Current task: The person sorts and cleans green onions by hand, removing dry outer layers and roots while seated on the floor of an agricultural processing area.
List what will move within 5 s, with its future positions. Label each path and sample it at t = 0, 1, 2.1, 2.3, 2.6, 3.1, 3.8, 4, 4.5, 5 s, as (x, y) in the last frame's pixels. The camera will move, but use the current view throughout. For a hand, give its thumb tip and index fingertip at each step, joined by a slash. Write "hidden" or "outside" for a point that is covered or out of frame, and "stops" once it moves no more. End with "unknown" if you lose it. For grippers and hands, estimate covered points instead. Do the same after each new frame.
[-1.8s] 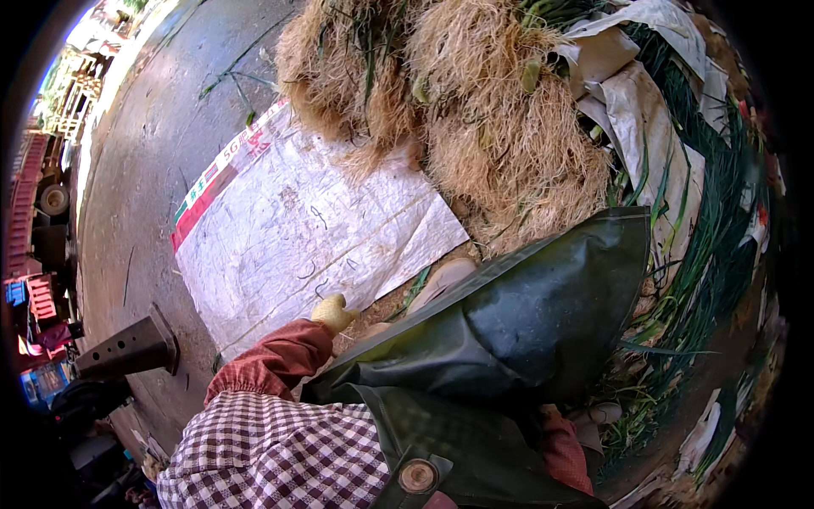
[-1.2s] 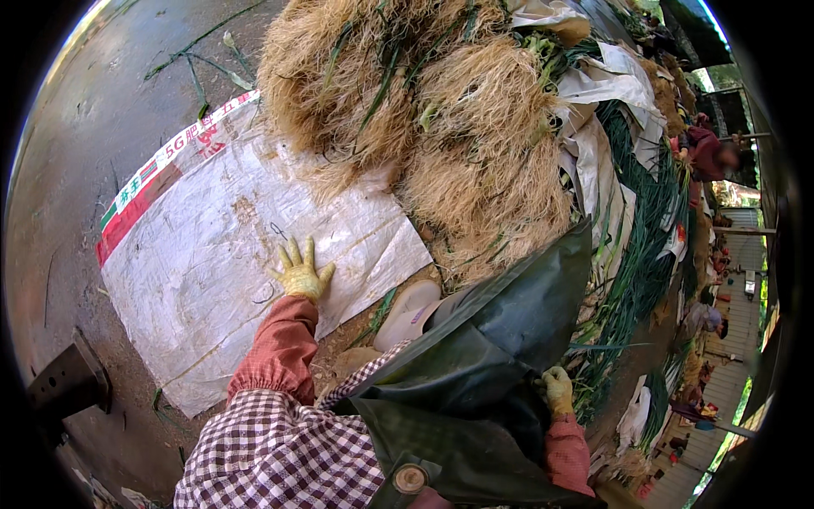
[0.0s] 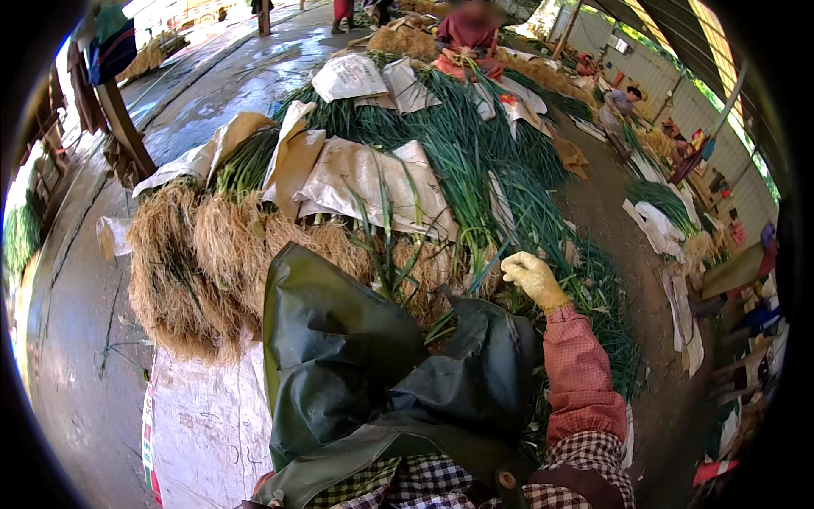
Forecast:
large white woven sack with tan back: (378, 186) (378, 186) (351, 94) (351, 89) (531, 36) (649, 135) (388, 166) (393, 198) (399, 215) (393, 217)
left hand: (283, 415)/(277, 417) (202, 195)/(207, 204) outside outside (591, 105)/(581, 94) (462, 211)/(463, 186) (357, 230)/(362, 223) (343, 239)/(350, 234) (311, 241)/(315, 238) (310, 249)/(313, 247)
right hand: (505, 269)/(502, 269) (497, 262)/(512, 260) (471, 238)/(481, 235) (475, 199)/(489, 188) (596, 84)/(588, 82) (705, 180)/(697, 178) (474, 272)/(493, 240) (470, 270)/(451, 235) (552, 300)/(555, 301) (447, 255)/(448, 251)

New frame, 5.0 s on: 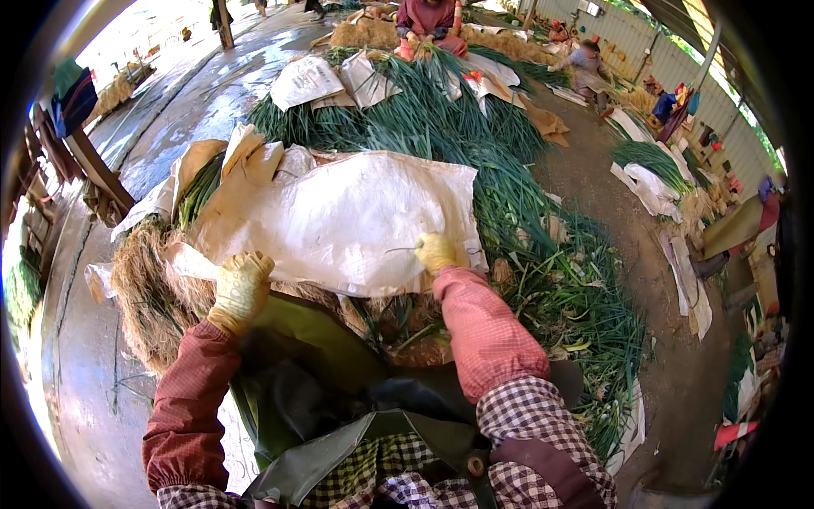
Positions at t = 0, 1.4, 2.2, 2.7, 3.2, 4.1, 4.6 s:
large white woven sack with tan back: (350, 223) (380, 226) (141, 209) (120, 442) (206, 487) (194, 471) (187, 428)
left hand: (262, 272)/(264, 270) (269, 260)/(266, 256) (30, 315)/(30, 309) outside outside (253, 414)/(255, 414) (290, 412)/(286, 413)
right hand: (417, 251)/(418, 247) (599, 314)/(603, 308) (260, 158)/(264, 150) (165, 392)/(154, 379) (241, 235)/(239, 215) (497, 245)/(502, 239) (476, 307)/(479, 299)

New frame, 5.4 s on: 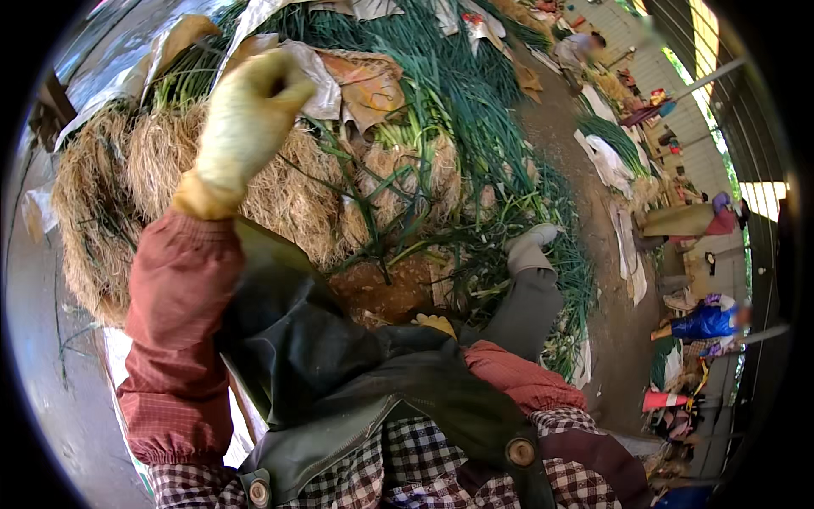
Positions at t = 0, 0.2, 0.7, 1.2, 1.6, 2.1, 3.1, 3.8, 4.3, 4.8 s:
folded white sack: (248, 32) (248, 32) (248, 32) (248, 32) (248, 32) (248, 32) (248, 32) (241, 60) (260, 42) (361, 37)
large bundle of green onions: (172, 121) (172, 121) (172, 121) (172, 121) (172, 121) (172, 121) (172, 121) (175, 135) (186, 107) (284, 65)
left hand: (287, 95)/(278, 104) (500, 190)/(516, 170) (204, 165)/(206, 167) (228, 342)/(231, 348) (209, 304)/(210, 307) (157, 284)/(158, 283) (389, 211)/(379, 196) (167, 155)/(134, 178) (187, 128)/(165, 138) (285, 125)/(273, 132)
right hand: (413, 330)/(420, 327) (441, 315)/(444, 305) (516, 288)/(516, 284) (471, 349)/(470, 352) (448, 298)/(446, 297) (456, 262)/(460, 251) (504, 284)/(503, 283) (259, 81)/(272, 85) (242, 61)/(248, 76) (406, 50)/(406, 60)

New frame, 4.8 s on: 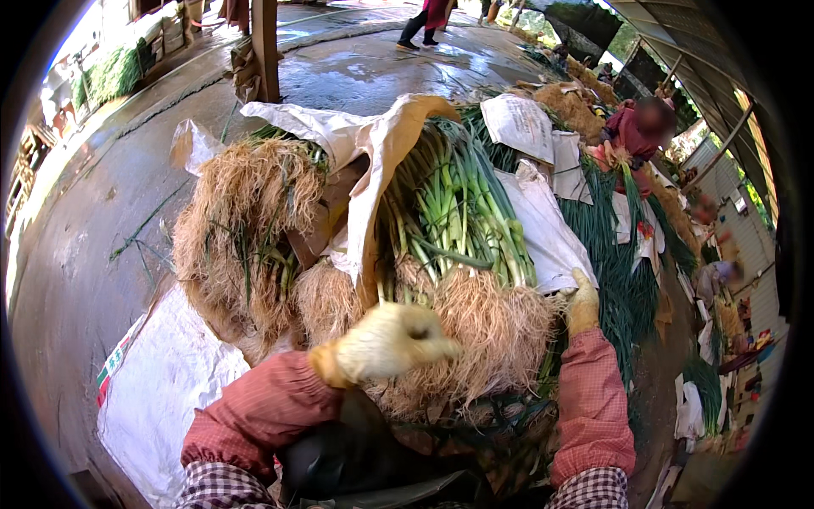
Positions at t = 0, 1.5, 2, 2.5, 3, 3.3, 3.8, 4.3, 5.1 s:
folded white sack: (544, 229) (582, 320) stops
crumpled white and tan sack: (382, 172) (453, 239) (458, 230) stops
large bundle of green onions: (471, 255) (519, 321) (517, 314) stops
handful of green onions: hidden hidden hidden hidden hidden hidden hidden (526, 409) (522, 387)
left hand: (440, 319)/(426, 316) (347, 265)/(344, 270) (331, 392)/(303, 375) (427, 434)/(420, 420) (396, 493)/(397, 476) (402, 499)/(404, 481) outside/(375, 499) (512, 460)/(512, 449) (491, 440)/(482, 434)
right hand: (577, 268)/(571, 278) (520, 378)/(509, 372) (391, 473)/(400, 455) (414, 476)/(425, 467) (417, 488)/(425, 475) (409, 482)/(413, 470) (393, 480)/(397, 468) (476, 459)/(474, 448) (497, 401)/(499, 402)

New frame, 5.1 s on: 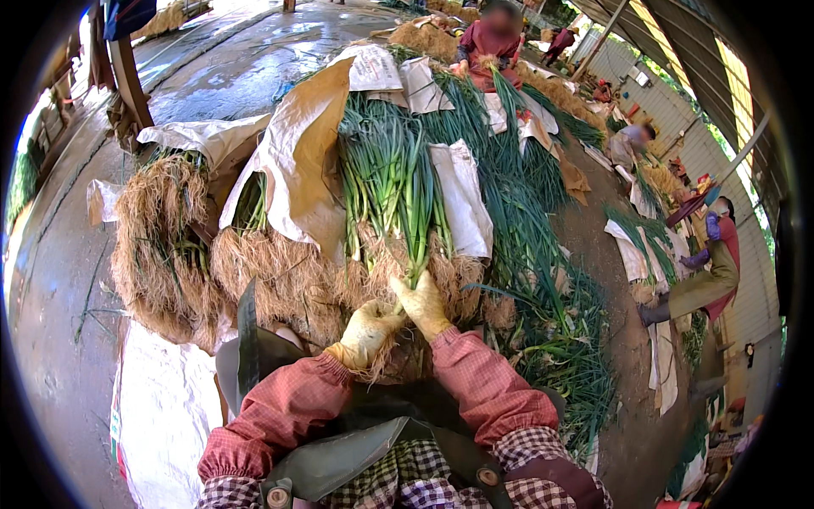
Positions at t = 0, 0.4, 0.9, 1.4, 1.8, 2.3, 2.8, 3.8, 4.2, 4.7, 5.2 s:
handful of green onions: (410, 261) (428, 258) (463, 280) (409, 266) (416, 263) (409, 265) (388, 257) (381, 257) (384, 270) (372, 231) (334, 240)
left hand: (402, 315)/(395, 314) (415, 313)/(413, 302) (453, 333)/(463, 316) (404, 320)/(404, 316) (404, 319)/(399, 312) (402, 311)/(402, 301) (378, 317)/(380, 309) (372, 308)/(380, 313) (389, 316)/(397, 329) (385, 285)/(394, 306) (348, 270)/(351, 294)
right hand: (395, 282)/(401, 284) (417, 275)/(417, 289) (530, 263)/(484, 254) (425, 259)/(447, 239) (408, 283)/(412, 286) (516, 286)/(530, 267) (375, 288)/(379, 282) (389, 288)/(383, 291) (534, 291)/(518, 287) (427, 202)/(397, 197) (454, 242)/(461, 222)

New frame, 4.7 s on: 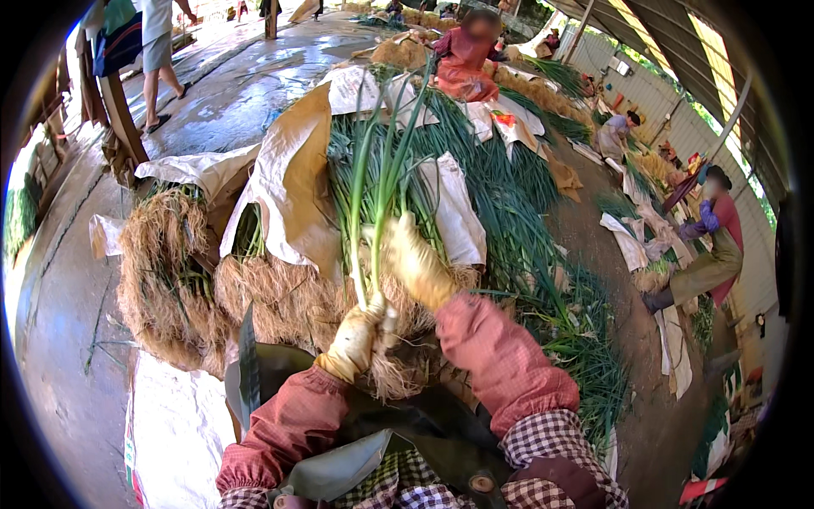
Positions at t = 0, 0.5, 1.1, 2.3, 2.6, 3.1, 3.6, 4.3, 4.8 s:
handful of green onions: (366, 248) (331, 259) (352, 273) (330, 267) (329, 281) (380, 289) (356, 297) (371, 299) (370, 292)
left hand: (382, 298)/(393, 318) (347, 286)/(351, 309) (377, 309)/(386, 332) (345, 299)/(358, 311) (354, 303)/(362, 304) (405, 321)/(406, 315) (374, 319)/(373, 314) (383, 322)/(382, 317) (374, 314)/(382, 322)
right hand: (415, 216)/(388, 214) (450, 253)/(454, 233) (358, 254)/(362, 230) (360, 240)/(370, 235) (378, 291)/(375, 294) (414, 282)/(416, 282) (391, 308)/(407, 316) (384, 368)/(389, 378) (376, 334)/(382, 340)

